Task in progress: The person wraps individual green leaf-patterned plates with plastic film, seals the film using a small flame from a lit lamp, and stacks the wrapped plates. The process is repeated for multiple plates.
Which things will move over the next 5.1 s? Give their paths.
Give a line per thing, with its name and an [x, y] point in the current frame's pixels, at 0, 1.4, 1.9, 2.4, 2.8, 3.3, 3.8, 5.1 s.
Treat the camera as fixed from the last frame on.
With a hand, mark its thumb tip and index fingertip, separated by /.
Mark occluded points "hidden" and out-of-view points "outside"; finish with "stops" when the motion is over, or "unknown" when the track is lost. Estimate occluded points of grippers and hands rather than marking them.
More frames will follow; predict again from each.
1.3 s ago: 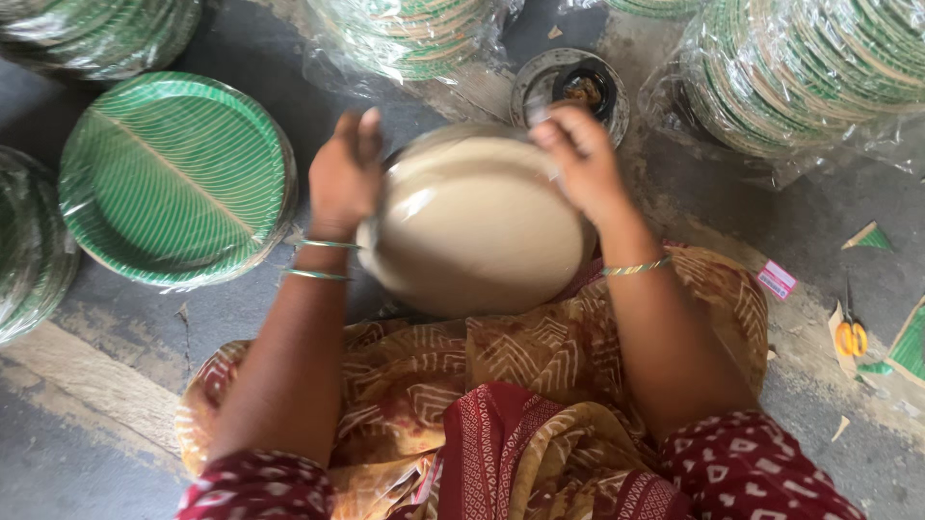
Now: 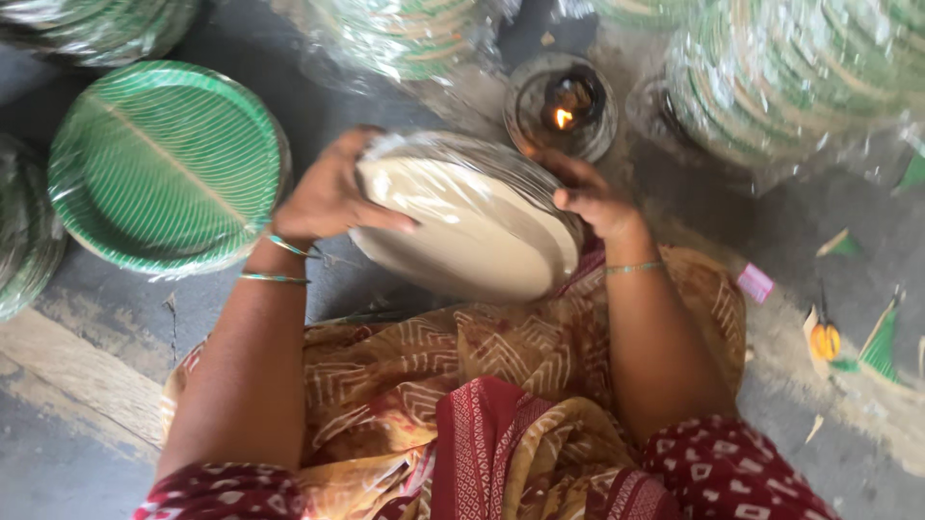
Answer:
plastic-wrapped bundle of green leaf-patterned plates: [465, 217] [146, 90] stops
plastic-wrapped bundle of green leaf-patterned plates: hidden outside outside [366, 92] [380, 146] [440, 170] [418, 119] [444, 180]
left hand: [418, 223]/[382, 123] [241, 41]/outside outside unknown
right hand: [555, 200]/[523, 170] [404, 145]/[397, 131] [618, 64]/[604, 50] [579, 36]/[530, 29] [518, 186]/[514, 190] [492, 229]/[501, 221] [532, 179]/[534, 195] [533, 123]/[539, 133]

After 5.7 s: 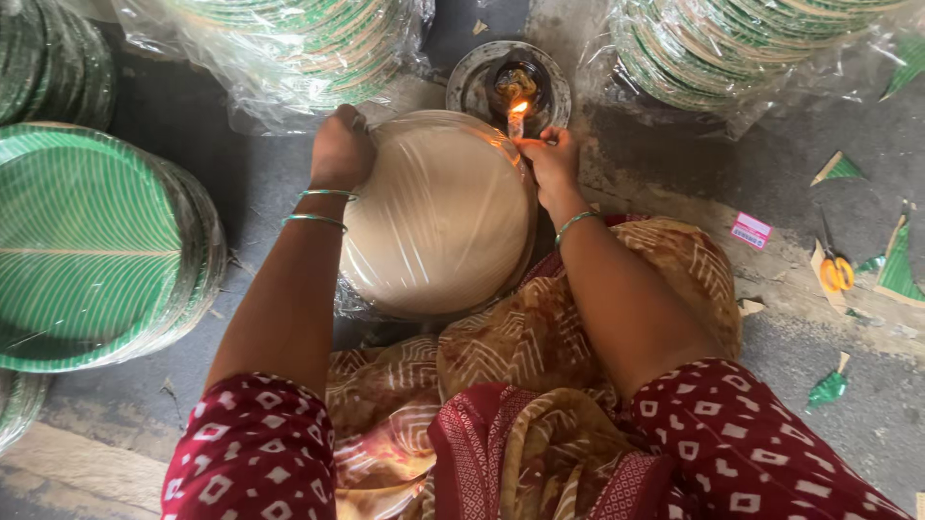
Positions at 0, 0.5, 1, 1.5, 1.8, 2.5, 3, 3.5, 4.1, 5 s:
plastic-wrapped bundle of green leaf-patterned plates: [434, 214] [397, 230] [351, 263] [375, 292] [406, 252] [430, 223] [359, 228] [344, 214] [351, 257] [402, 228]
left hand: [364, 122]/[358, 127] [313, 139]/[315, 140] [224, 214]/[235, 202] [314, 211]/[313, 209] [265, 189]/[263, 184] [369, 229]/[339, 224] [301, 249]/[250, 199] [316, 310]/[246, 255] [190, 315]/[189, 315] [281, 194]/[278, 193]
right hand: [518, 143]/[541, 136] [484, 159]/[492, 136] [434, 242]/[408, 202] [335, 232]/[329, 216] [438, 183]/[434, 179] [511, 144]/[506, 147] [462, 196]/[454, 152] [444, 242]/[455, 228] [483, 193]/[507, 210] [464, 144]/[464, 141]

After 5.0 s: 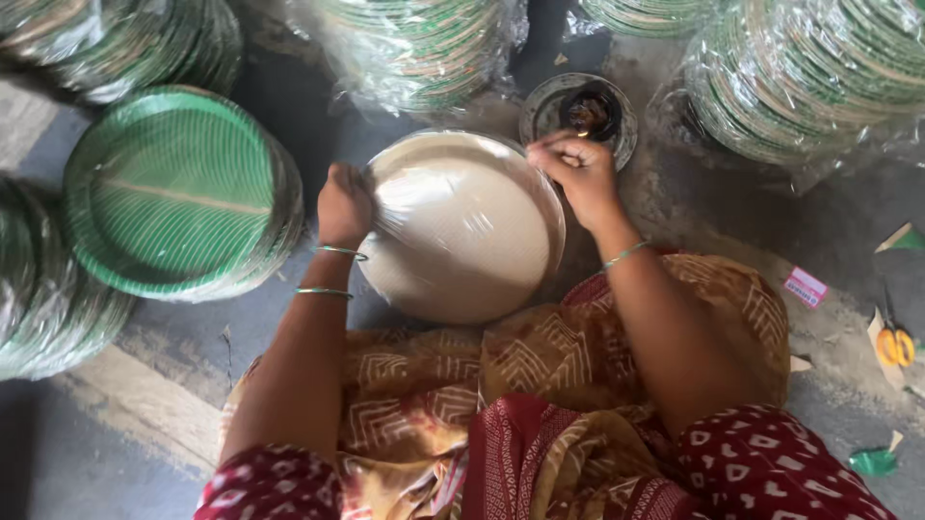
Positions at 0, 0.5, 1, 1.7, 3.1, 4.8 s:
plastic-wrapped bundle of green leaf-patterned plates: [460, 227] [503, 231] [447, 229] [454, 257] [452, 222] [105, 173]
left hand: [354, 176]/[351, 175] [424, 159]/[421, 165] [355, 135]/[361, 144] [399, 141]/[398, 145] [395, 284]/[336, 209] outside
right hand: [539, 153]/[539, 150] [589, 159]/[609, 158] [534, 191]/[537, 156] [489, 179]/[492, 169] [590, 175]/[542, 142] [573, 150]/[521, 126]

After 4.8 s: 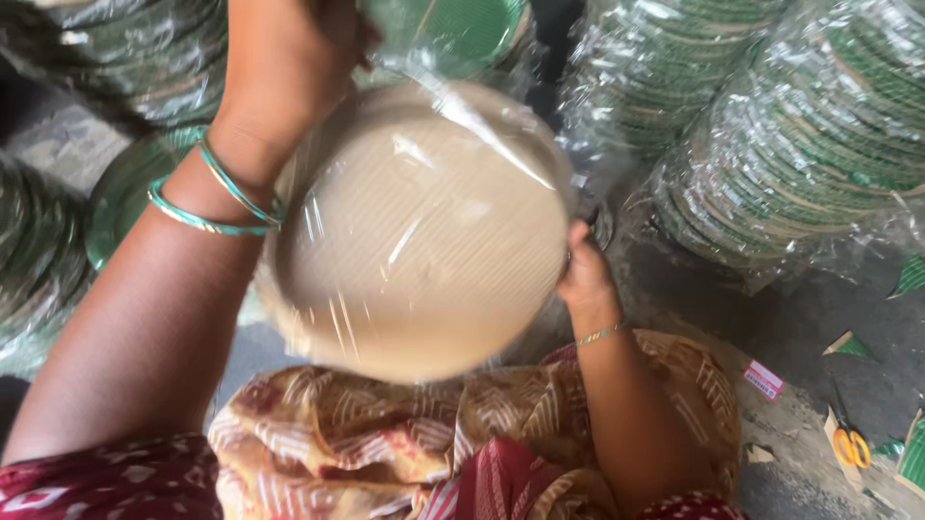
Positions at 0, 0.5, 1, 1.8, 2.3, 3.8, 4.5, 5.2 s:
plastic-wrapped bundle of green leaf-patterned plates: [416, 231] [413, 221] [429, 232] [429, 225] [530, 324] [499, 267] [481, 299] [499, 264]
left hand: [343, 0]/[354, 21] [284, 325]/[308, 309] [368, 268]/[339, 263] [358, 268]/[363, 279] [246, 183]/[228, 161] [457, 180]/[456, 180] [451, 209]/[449, 216] [455, 256]/[429, 251]
right hand: [580, 212]/[538, 190] [536, 286]/[536, 283] [478, 273]/[525, 263] [506, 269]/[507, 281] [567, 232]/[563, 235] [586, 216]/[602, 214] [477, 238]/[475, 223] [592, 217]/[584, 221]

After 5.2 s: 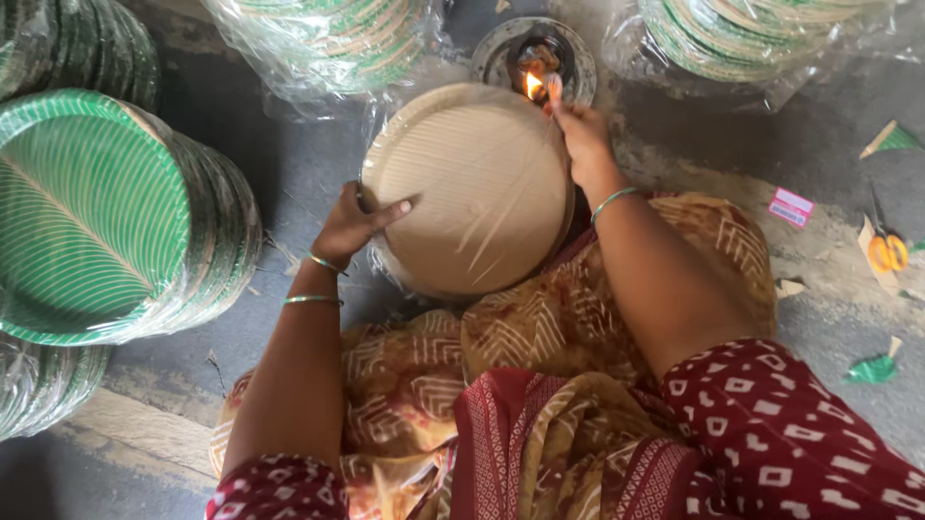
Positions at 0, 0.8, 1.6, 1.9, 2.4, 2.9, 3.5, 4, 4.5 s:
plastic-wrapped bundle of green leaf-patterned plates: [465, 191] [423, 199] [383, 183] [387, 176] [492, 252] [397, 230] [471, 194] [416, 208] [410, 255]
left hand: [405, 206]/[380, 205] [362, 209]/[346, 178] [347, 282]/[329, 279] [362, 275]/[359, 278] [135, 207]/[121, 197] [270, 193]/[266, 187] [366, 137]/[366, 146] [294, 130]/[301, 134] [379, 171]/[376, 164]
right hand: [557, 102]/[549, 110] [515, 125]/[517, 115] [497, 219]/[500, 210] [498, 208]/[501, 208] [513, 101]/[505, 108] [477, 135]/[476, 132] [550, 112]/[560, 105] [502, 159]/[502, 123] [415, 198]/[407, 183]

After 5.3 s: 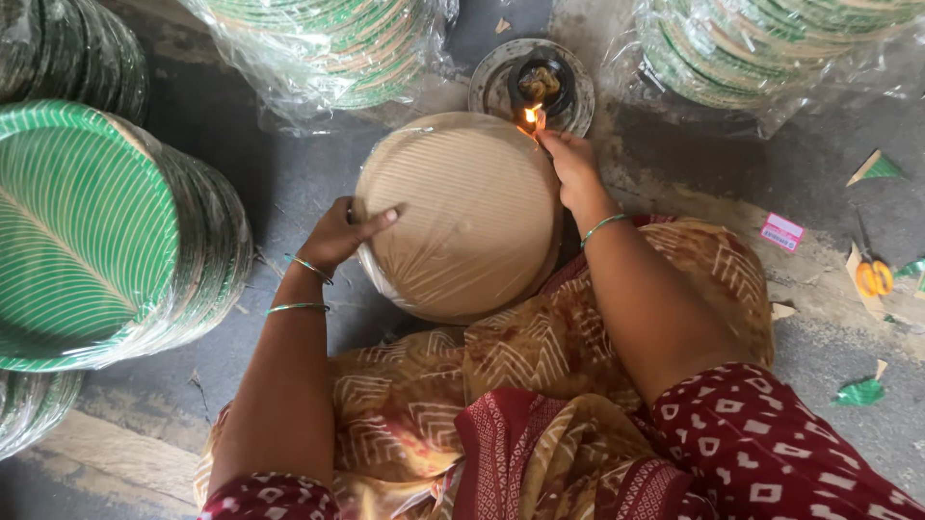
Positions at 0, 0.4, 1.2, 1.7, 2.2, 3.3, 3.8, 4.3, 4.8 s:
plastic-wrapped bundle of green leaf-patterned plates: [457, 217] [439, 207] [8, 261] [4, 227] outside stops
plastic-wrapped bundle of green leaf-patterned plates: outside outside outside outside outside hidden [362, 209] [389, 194] [375, 181]
left hand: [394, 216]/[368, 206] [371, 194]/[344, 182] [158, 339]/[35, 348] [17, 362]/[80, 296] outside unknown
right hand: [542, 129]/[537, 134] [533, 128]/[532, 125] [267, 242]/[252, 182] [122, 148]/[170, 151] [285, 211]/[283, 202] [443, 184]/[438, 136] [524, 111]/[508, 113] [483, 227]/[495, 208] [453, 220]/[472, 229]

